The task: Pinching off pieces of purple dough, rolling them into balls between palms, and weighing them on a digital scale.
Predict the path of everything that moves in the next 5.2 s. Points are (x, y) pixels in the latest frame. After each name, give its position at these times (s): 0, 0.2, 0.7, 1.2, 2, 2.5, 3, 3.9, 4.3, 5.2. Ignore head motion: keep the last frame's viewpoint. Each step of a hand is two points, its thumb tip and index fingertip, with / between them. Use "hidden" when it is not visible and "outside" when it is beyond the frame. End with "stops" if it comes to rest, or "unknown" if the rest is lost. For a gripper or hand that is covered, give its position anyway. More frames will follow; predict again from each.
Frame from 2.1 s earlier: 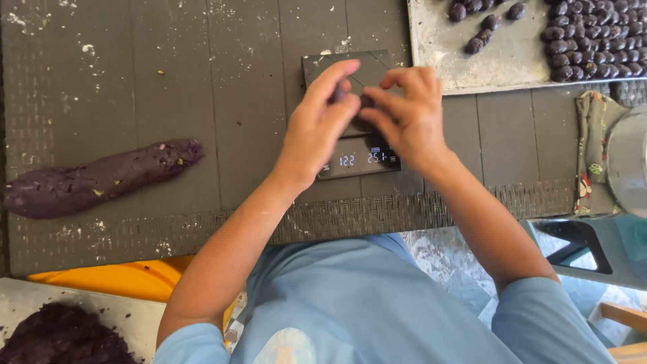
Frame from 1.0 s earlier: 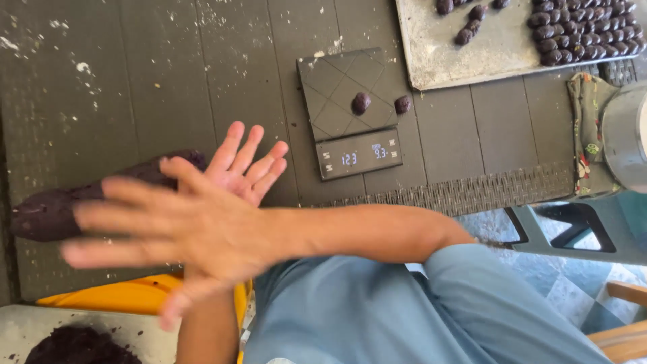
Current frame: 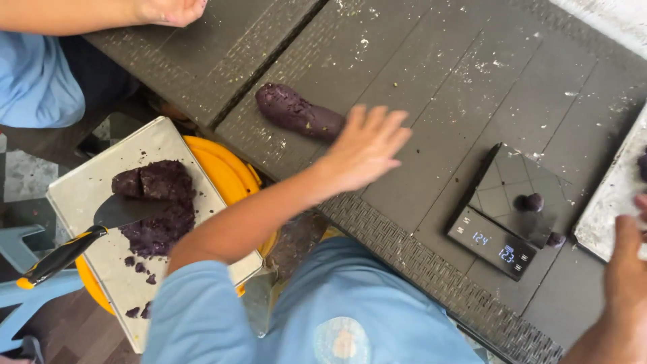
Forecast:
purple dough log: (321, 122) (322, 126) (344, 80) (333, 104) (339, 121) (361, 126) (358, 126) stops
round metal pan of flour: hidden hidden hidden outside (510, 133) (331, 75) stops
left hand: (401, 159)/(411, 134) (359, 154)/(378, 157) (439, 81)/(432, 45) (418, 119)/(423, 84) (386, 131)/(362, 129) (421, 147)/(411, 122) (436, 148)/(445, 113) (464, 139)/(467, 113) (476, 178)/(506, 188) (516, 195)/(532, 190)
right hand: (625, 215)/(645, 224) (606, 274)/(615, 264) (639, 325)/outside outside (494, 222)/(518, 227) (285, 105)/(282, 81) (483, 161)/(483, 147) (438, 173)/(449, 145) (408, 254)/(420, 156) (514, 195)/(547, 188)

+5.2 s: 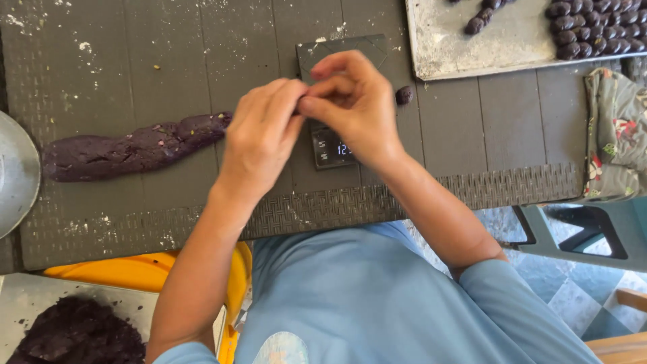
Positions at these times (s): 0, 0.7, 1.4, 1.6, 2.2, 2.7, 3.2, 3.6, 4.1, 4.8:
purple dough log: (139, 151) (139, 151) (139, 151) (139, 151) (131, 153) (127, 153) (127, 153) (127, 153) (122, 155) (122, 154)
purple dough ball: hidden hidden (332, 84) (357, 77) (357, 77) (357, 77) hidden hidden hidden hidden
purple dough ball: hidden hidden hidden hidden hidden hidden (296, 114) (312, 101) (332, 85) (332, 85)
left hand: (298, 105)/(301, 92) (191, 143)/(219, 118) (327, 93)/(337, 70) (282, 81)/(288, 64) (204, 123)/(205, 127) (218, 151)/(298, 90) (284, 92)/(306, 77) (227, 108)/(231, 91) (198, 129)/(195, 135) (225, 111)/(287, 88)
right hand: (301, 104)/(319, 74) (179, 163)/(153, 100) (406, 26)/(401, 12) (350, 18)/outside (229, 125)/(236, 125) (208, 224)/(163, 112) (341, 87)/(342, 64) (283, 76)/(265, 44) (208, 130)/(215, 128) (222, 246)/(159, 137)

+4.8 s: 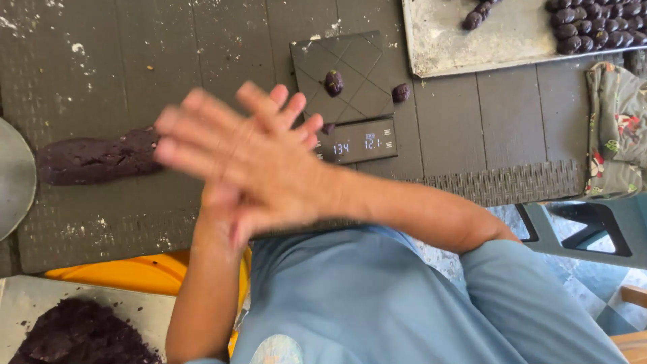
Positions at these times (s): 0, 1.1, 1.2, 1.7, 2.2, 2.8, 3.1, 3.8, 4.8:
purple dough log: (126, 156) (126, 156) (126, 156) (126, 156) (126, 156) (126, 156) (126, 156) (126, 156) (111, 163)
purple dough ball: (334, 83) (329, 90) (305, 92) (240, 97) (280, 92) (329, 85) (333, 83) (345, 78) hidden
purple dough ball: hidden hidden (330, 83) (331, 86) (334, 85) (347, 77) (295, 102) hidden (370, 83)
left hand: (226, 112)/(288, 89) (325, 88)/(323, 76) (306, 95)/(301, 84) (249, 94)/(263, 85) (222, 189)/(308, 98) (305, 82)/(315, 51) (263, 67)/(302, 44) (235, 124)/(304, 107) (188, 136)/(186, 143)
right hand: (223, 248)/(160, 139) (336, 84)/(357, 55) (339, 97)/(340, 79) (335, 77)/(333, 69) (217, 228)/(167, 125) (347, 74)/(347, 59) (308, 107)/(299, 72) (239, 197)/(220, 151) (200, 138)/(206, 134)

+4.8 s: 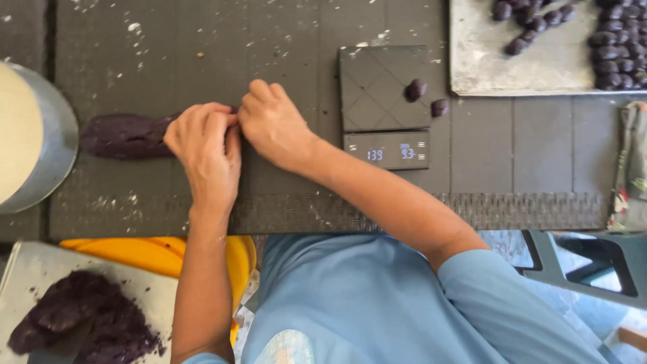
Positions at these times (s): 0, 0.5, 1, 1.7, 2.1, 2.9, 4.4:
purple dough log: (164, 135) (169, 131) (169, 131) (169, 131) (163, 132) (173, 125) (137, 140)
purple dough ball: hidden hidden hidden hidden hidden (262, 130) (388, 92)
left hand: (235, 119)/(234, 125) (249, 80)/(247, 47) (319, 97)/(347, 73) (360, 92)/(371, 62) (224, 117)/(221, 107) (260, 89)/(253, 53) (215, 101)/(218, 91)
right hand: (243, 122)/(250, 120) (261, 132)/(248, 93) (297, 204)/(271, 62) (494, 6)/(543, 1) (236, 133)/(237, 98) (276, 143)/(263, 102) (247, 110)/(237, 83)

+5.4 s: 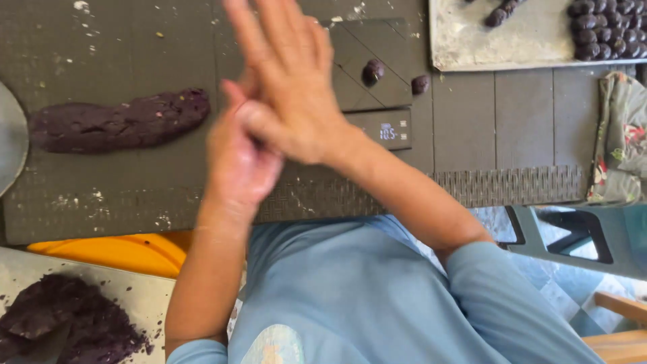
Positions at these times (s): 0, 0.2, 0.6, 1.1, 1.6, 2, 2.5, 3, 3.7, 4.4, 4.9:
small purple dough ball: (421, 85) (421, 85) (421, 85) (421, 85) (421, 85) (421, 85) (421, 85) (421, 85) (421, 85) (421, 85) (434, 78)
purple dough ball: (373, 72) (373, 72) (370, 74) (260, 115) (134, 162) (238, 122) (353, 79) (368, 75) (368, 75) hidden hidden
purple dough ball: hidden hidden (332, 104) (348, 94) (366, 85) (366, 85) (392, 79) (252, 97) (310, 79) (370, 60) (379, 61)
left hand: (218, 94)/(259, 60) (249, 159)/(278, 73) (318, 84)/(341, 74) (309, 87)/(313, 72) (122, 144)/(143, 134) (247, 124)/(288, 92) (379, 90)/(378, 45) (255, 104)/(246, 87) (217, 121)/(270, 94) (357, 73)/(369, 50) (330, 64)/(345, 57)
right hand: (233, 142)/(220, 34) (231, 247)/(164, 127) (357, 89)/(363, 59) (310, 93)/(327, 24) (183, 115)/(191, 103) (198, 246)/(133, 152) (381, 83)/(387, 59) (258, 87)/(264, 57) (201, 234)/(140, 145) outside (438, 84)/(441, 69)

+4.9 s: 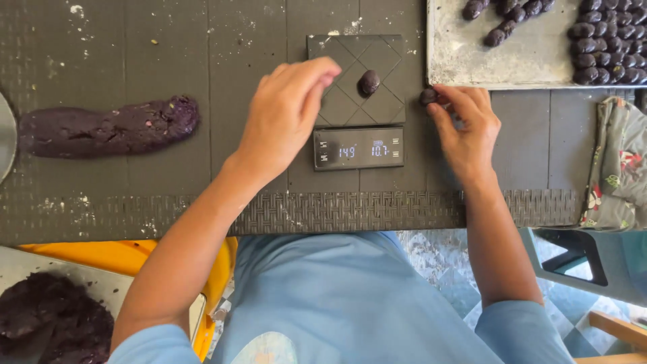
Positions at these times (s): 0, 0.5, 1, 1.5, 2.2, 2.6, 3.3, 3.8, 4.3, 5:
purple dough log: (109, 130) (109, 130) (109, 130) (104, 131) (115, 137) (115, 137) (107, 137) (107, 132) (107, 132) (89, 129)
small purple dough ball: (429, 97) (405, 69) (362, 58) (362, 58) hidden hidden (134, 166) hidden hidden (365, 82)
purple dough ball: (369, 83) (286, 117) (207, 149) (124, 183) (306, 115) (324, 105) (355, 87) (355, 87) hidden hidden
left hand: (320, 83)/(335, 77) (365, 96)/(374, 82) (281, 140)/(279, 126) (108, 171)/(136, 150) (275, 98)/(315, 90) (353, 89)/(359, 61) (120, 155)/(135, 155) (253, 146)/(292, 122) (354, 107)/(373, 82) (172, 99)/(159, 114)
right hand: (432, 104)/(436, 90) (417, 90)/(435, 50) (289, 127)/(298, 104) (165, 129)/(172, 115) (317, 87)/(326, 46) (353, 84)/(359, 24) (169, 135)/(178, 130) (174, 295)/(103, 177) (465, 26)/(462, 5) (503, 66)/(499, 49)

